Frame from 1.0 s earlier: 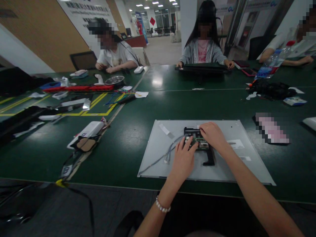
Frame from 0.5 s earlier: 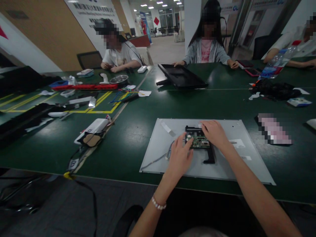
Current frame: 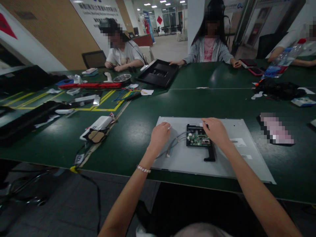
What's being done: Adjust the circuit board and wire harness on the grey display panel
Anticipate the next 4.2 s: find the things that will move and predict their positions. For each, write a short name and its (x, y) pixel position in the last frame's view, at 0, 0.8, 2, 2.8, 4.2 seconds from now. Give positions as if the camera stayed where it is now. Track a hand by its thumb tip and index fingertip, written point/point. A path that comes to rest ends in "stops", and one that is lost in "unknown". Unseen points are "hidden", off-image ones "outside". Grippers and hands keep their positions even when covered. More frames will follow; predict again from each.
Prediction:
grey wire harness: (169, 147) (171, 147) (174, 144) (117, 138) (117, 138)
long white tape strip: (169, 127) (180, 134) (173, 140) (173, 138) (123, 136)
left hand: (169, 129)/(170, 129) (172, 150)/(175, 142) (172, 152)/(178, 145) (175, 147)/(177, 142) (236, 174)/(231, 155)
right hand: (204, 124)/(201, 121) (183, 144)/(178, 142) (179, 156)/(176, 153) (230, 162)/(224, 148) unknown

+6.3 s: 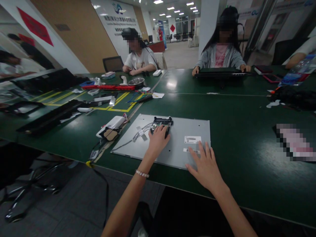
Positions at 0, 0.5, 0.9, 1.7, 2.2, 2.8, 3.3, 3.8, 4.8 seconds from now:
grey display panel: (166, 140) (166, 140) (166, 140) (166, 140) (166, 140) (167, 141) (168, 144) (175, 148) (205, 152)
long white tape strip: (142, 134) (142, 134) (142, 134) (149, 108) (158, 112) stops
left hand: (168, 135)/(168, 127) (165, 130)/(165, 124) (160, 129)/(160, 123) (147, 114)/(149, 112) (156, 116)/(156, 114) (134, 125)/(134, 124) (133, 127)/(134, 125) (132, 128)/(133, 126) (155, 132)/(154, 128)
right hand: (188, 165)/(190, 148) (188, 164)/(190, 148) (188, 164)/(190, 148) (189, 164)/(190, 148) (189, 164)/(190, 148) (194, 164)/(194, 148) (212, 153)/(213, 141) (226, 152)/(225, 142) (262, 154)/(265, 143)

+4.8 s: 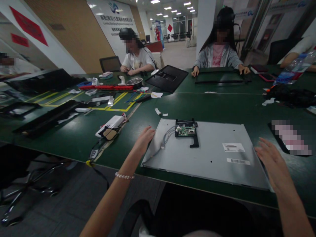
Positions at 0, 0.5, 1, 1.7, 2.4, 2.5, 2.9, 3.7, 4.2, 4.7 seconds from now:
grey display panel: (203, 149) (212, 149) (218, 150) stops
green circuit board in black bracket: (186, 130) (186, 130) (186, 130) (186, 130) (201, 128) (203, 129) (208, 136) (209, 138) stops
left hand: (154, 131)/(154, 126) (164, 131)/(160, 126) (172, 136)/(166, 127) (185, 141)/(179, 126) (194, 138)/(195, 117) (195, 139)/(197, 117) (200, 145)/(204, 121) (198, 146)/(202, 122) (189, 133)/(190, 114) (160, 113)/(163, 113)
right hand: (257, 149)/(261, 139) (258, 150)/(264, 140) (254, 153)/(265, 141) (250, 154)/(259, 143) (250, 153)/(257, 143) (250, 153)/(257, 143) (251, 153)/(258, 142) (251, 153)/(258, 143) (251, 154)/(257, 144) (251, 154)/(256, 145)

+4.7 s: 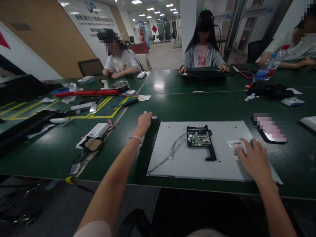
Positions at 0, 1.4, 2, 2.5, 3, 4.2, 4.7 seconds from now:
long white tape strip: (146, 113) (167, 123) stops
short white tape piece: (154, 117) (163, 124) (171, 129) (171, 129) (171, 129) (171, 129) hidden
left hand: (148, 118)/(152, 117) (172, 130)/(171, 132) (193, 138)/(191, 124) (192, 151)/(195, 128) (192, 152)/(193, 125) (193, 152)/(193, 136) (194, 153)/(194, 133)
right hand: (238, 149)/(242, 140) (239, 149)/(242, 140) (239, 149)/(242, 140) (239, 149)/(242, 140) (239, 149)/(241, 139) (175, 129)/(170, 128) (180, 125)/(178, 127)

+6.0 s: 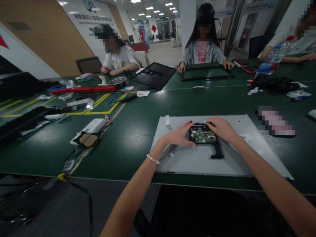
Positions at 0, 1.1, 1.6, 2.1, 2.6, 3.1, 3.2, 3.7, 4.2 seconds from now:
grey wire harness: (172, 149) (172, 149) (172, 149) (172, 149) (172, 149) (172, 149) (172, 149) (180, 142) (181, 141)
long white tape strip: (167, 120) (168, 120) (179, 123) (183, 127) (188, 128) (185, 130) (183, 132) (179, 138) (178, 138)
left hand: (194, 147)/(197, 122) (165, 125)/(167, 123) (176, 127)/(179, 128) (184, 130)/(186, 130) (187, 130)/(189, 129) (171, 127)/(173, 126) (170, 133)/(173, 130) (177, 146)/(182, 138) (180, 148)/(184, 143)
right hand: (208, 124)/(204, 124) (210, 121)/(207, 121) (205, 124)/(200, 119) (196, 132)/(191, 124) (196, 130)/(191, 130) (194, 133)/(189, 134) (192, 135)/(188, 136) (188, 146)/(184, 147) (187, 148)/(186, 150)

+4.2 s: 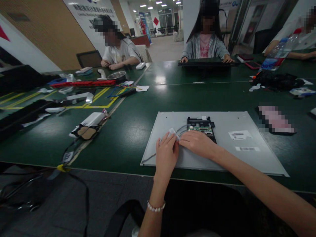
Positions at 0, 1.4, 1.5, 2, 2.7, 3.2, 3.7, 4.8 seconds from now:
grey display panel: (210, 140) (210, 140) (210, 140) (209, 140) (208, 140) (205, 140) hidden (156, 133)
left hand: (176, 143)/(180, 139) (179, 141)/(178, 136) (179, 141)/(179, 136) (179, 141)/(178, 132) (171, 140)/(174, 135) (239, 177)/(244, 166) (225, 171)/(232, 161) (167, 157)/(174, 149)
right hand: (183, 144)/(181, 146) (214, 114)/(212, 112) (228, 111)/(227, 111) (246, 118)/(247, 120) (244, 118)/(247, 121) (240, 119)/(243, 122) unknown

